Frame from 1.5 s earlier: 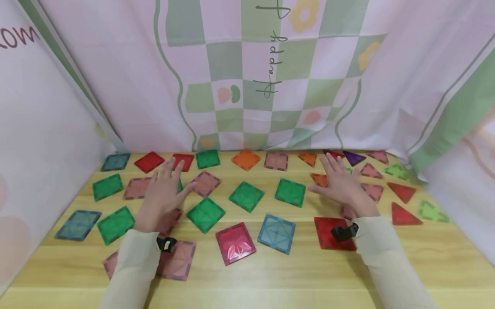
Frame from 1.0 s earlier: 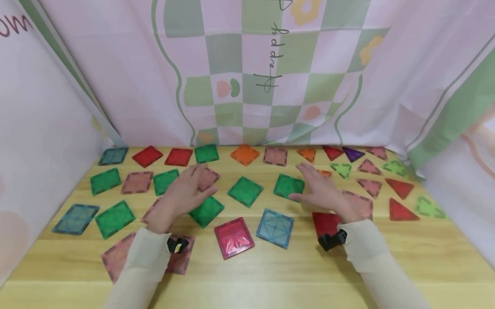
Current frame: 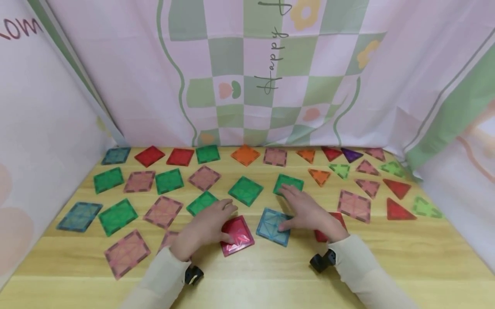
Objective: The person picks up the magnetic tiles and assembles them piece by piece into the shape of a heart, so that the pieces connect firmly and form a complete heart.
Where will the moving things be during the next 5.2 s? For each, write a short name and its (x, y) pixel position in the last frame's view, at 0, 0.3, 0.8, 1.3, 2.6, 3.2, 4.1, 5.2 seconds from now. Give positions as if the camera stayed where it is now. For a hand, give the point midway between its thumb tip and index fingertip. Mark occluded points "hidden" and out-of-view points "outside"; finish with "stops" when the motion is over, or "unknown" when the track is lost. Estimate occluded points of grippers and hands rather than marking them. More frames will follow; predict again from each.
magenta square tile: (236, 235) (237, 235) (240, 231) (249, 225) (252, 223) stops
green square tile: (288, 186) (288, 186) (288, 186) (288, 186) (279, 192) (278, 196) hidden (277, 195)
left hand: (248, 224) (252, 232) (257, 235) (268, 227) (272, 224) (269, 220) (263, 219) (263, 219)
right hand: (289, 207) (285, 216) (283, 226) (286, 224) (287, 199) (285, 207) unknown

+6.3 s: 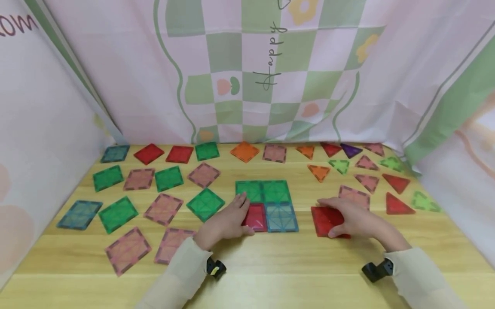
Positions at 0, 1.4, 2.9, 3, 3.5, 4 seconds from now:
red square tile: (330, 221) (290, 177) (276, 171) stops
right hand: (332, 218) (297, 169) (288, 168) stops

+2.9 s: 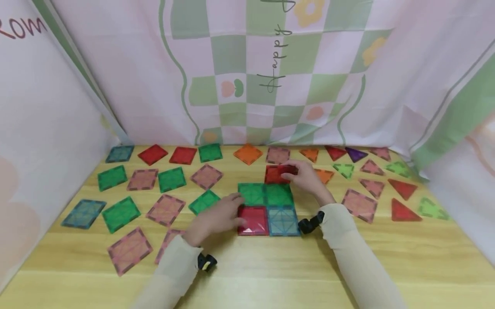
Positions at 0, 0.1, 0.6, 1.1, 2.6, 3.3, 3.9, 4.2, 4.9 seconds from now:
green square tile: (207, 205) (207, 205) (208, 206) (208, 206) (245, 173) (252, 174) stops
left hand: (257, 208) (248, 204) (223, 206) (222, 206) (254, 170) (262, 170) (232, 169) (221, 168) (222, 186)

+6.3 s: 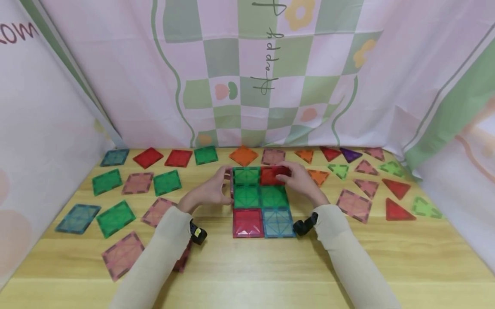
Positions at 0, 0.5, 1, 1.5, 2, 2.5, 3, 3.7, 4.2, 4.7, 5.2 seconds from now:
pink square tile: (179, 257) (179, 257) (179, 257) (179, 257) (179, 257) (179, 257) (174, 250) (210, 230) (228, 216) stops
left hand: (244, 184) (243, 185) (242, 184) (241, 183) (209, 201) (193, 241) (197, 255) (227, 225) (239, 211) (240, 205) (241, 205)

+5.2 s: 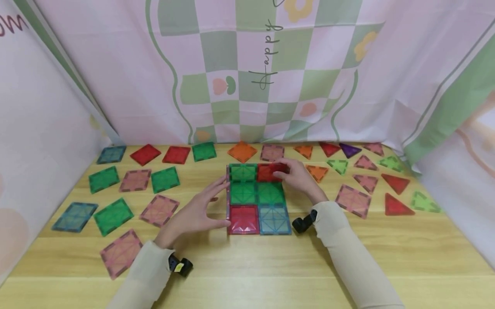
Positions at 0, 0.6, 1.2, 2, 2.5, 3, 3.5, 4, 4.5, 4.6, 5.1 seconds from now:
magenta square tile: (244, 220) (242, 219) (235, 210) (232, 195) (235, 189) stops
blue square tile: (274, 220) (272, 221) (262, 223) (240, 220) (235, 214) stops
green square tile: (271, 192) (271, 194) (273, 198) (269, 210) (266, 213) stops
green square tile: (243, 193) (243, 192) (248, 188) (257, 187) (262, 189) stops
red square tile: (271, 173) (273, 173) (279, 178) (284, 197) (283, 203) stops
green square tile: (243, 173) (244, 171) (254, 169) (270, 173) (277, 178) stops
pink square tile: (228, 180) (228, 180) (234, 173) (253, 168) (261, 169) stops
pink square tile: (228, 209) (226, 207) (221, 195) (228, 175) (235, 170) stops
pink square tile: (159, 210) (159, 210) (159, 210) (159, 210) (159, 210) (159, 210) (159, 210) (159, 211) (163, 210) (166, 209) (188, 192)
left hand: (241, 201) (238, 199) (230, 196) (229, 176) (235, 172) (229, 172) (192, 184) (174, 193) (179, 212) (182, 211) (206, 188)
right hand: (282, 170) (284, 170) (292, 176) (295, 202) (292, 211) stops

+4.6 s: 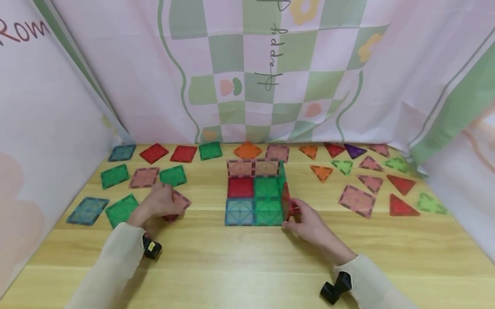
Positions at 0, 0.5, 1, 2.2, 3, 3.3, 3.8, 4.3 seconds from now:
pink square tile: (173, 204) (195, 189) (226, 178) stops
pink square tile: (129, 244) (129, 244) (129, 244) (129, 244) (133, 244) (134, 243) (152, 232) (184, 206)
left hand: (188, 207) (212, 185) (237, 175) (185, 192) (154, 230) (157, 238) (171, 230) (201, 202)

